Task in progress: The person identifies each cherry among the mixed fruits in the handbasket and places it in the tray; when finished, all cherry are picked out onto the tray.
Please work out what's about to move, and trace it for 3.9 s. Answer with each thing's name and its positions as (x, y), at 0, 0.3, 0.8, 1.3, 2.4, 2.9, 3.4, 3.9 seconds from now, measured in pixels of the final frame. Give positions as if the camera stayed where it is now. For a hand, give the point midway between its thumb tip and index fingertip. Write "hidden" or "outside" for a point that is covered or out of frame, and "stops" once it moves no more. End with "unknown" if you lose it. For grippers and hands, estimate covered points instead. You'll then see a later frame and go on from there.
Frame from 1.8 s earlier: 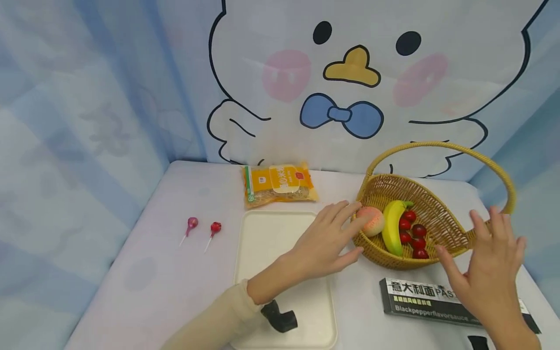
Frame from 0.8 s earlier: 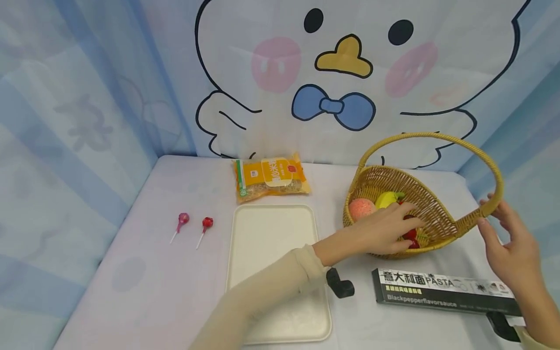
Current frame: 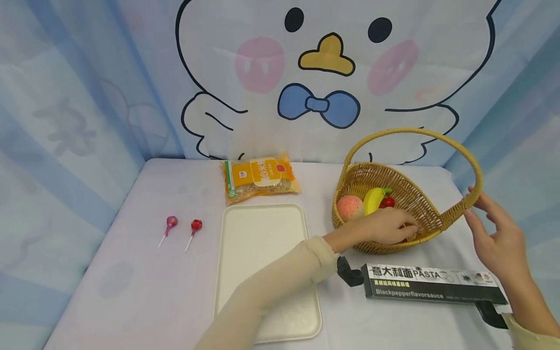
dark red cherry: hidden hidden hidden hidden hidden (376, 211) (351, 213) (314, 214)
left hand: (416, 232) (417, 233) (426, 229) (418, 233) (407, 229) (389, 222) (363, 221) (325, 220)

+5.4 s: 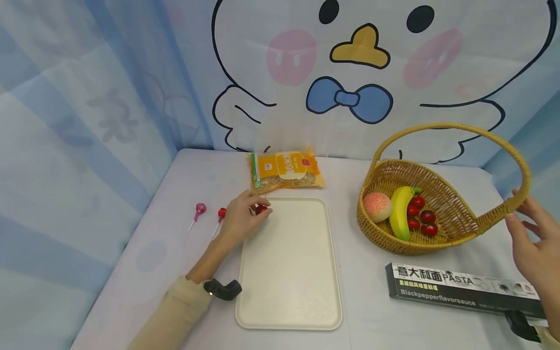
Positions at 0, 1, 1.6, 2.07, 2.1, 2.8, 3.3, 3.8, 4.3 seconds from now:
left hand: (273, 208) (274, 213) (275, 204) (287, 200) (288, 199) (328, 198) (362, 203) (390, 207) (408, 217)
right hand: (513, 200) (512, 199) (513, 199) (512, 199) (512, 199) (510, 201) (504, 202) stops

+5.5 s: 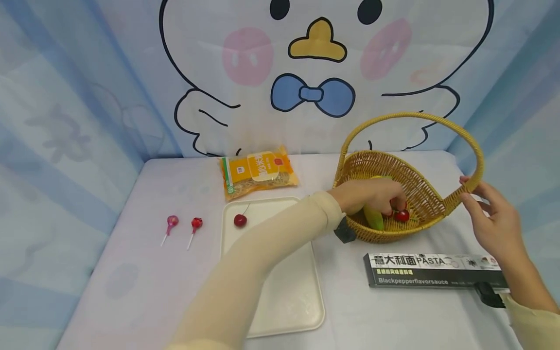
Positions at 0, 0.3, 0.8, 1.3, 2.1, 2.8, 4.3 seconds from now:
dark red cherry: hidden hidden hidden hidden hidden (384, 204) (329, 198)
left hand: (395, 211) (393, 212) (394, 214) (395, 215) (397, 216) (391, 204) (337, 200)

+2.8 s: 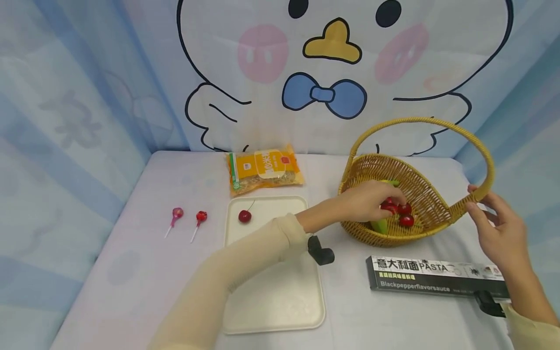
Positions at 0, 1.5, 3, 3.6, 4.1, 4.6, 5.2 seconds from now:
dark red cherry: (390, 208) (336, 200) (280, 206) (269, 210) (267, 212) (267, 211) hidden
left hand: (398, 208) (344, 201) (286, 208) (278, 212) (276, 212) (276, 210) (283, 210)

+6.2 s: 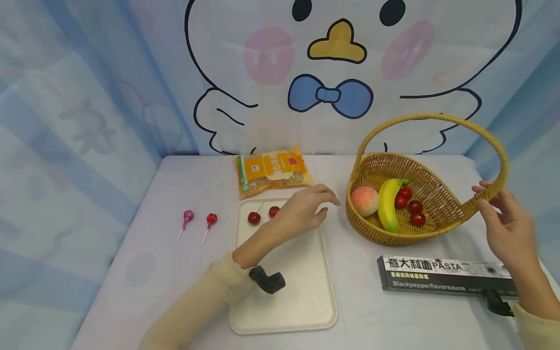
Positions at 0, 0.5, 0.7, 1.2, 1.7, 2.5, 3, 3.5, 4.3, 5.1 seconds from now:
left hand: (333, 208) (362, 207) (371, 207) (390, 205) (411, 208) (418, 208) (443, 213) (461, 214) (456, 214) (451, 209)

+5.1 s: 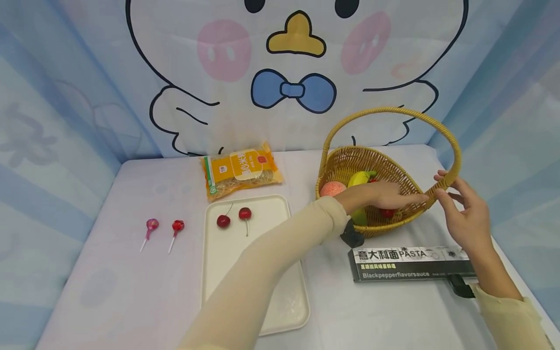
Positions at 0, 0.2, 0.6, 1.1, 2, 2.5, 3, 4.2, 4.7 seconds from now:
dark red cherry: (388, 213) (388, 213) hidden hidden (381, 200) (347, 201) (321, 204) (273, 205) (269, 207)
left hand: (415, 198) (409, 210) (399, 213) (401, 203) (379, 205) (350, 204) (324, 206) (279, 206) (275, 210)

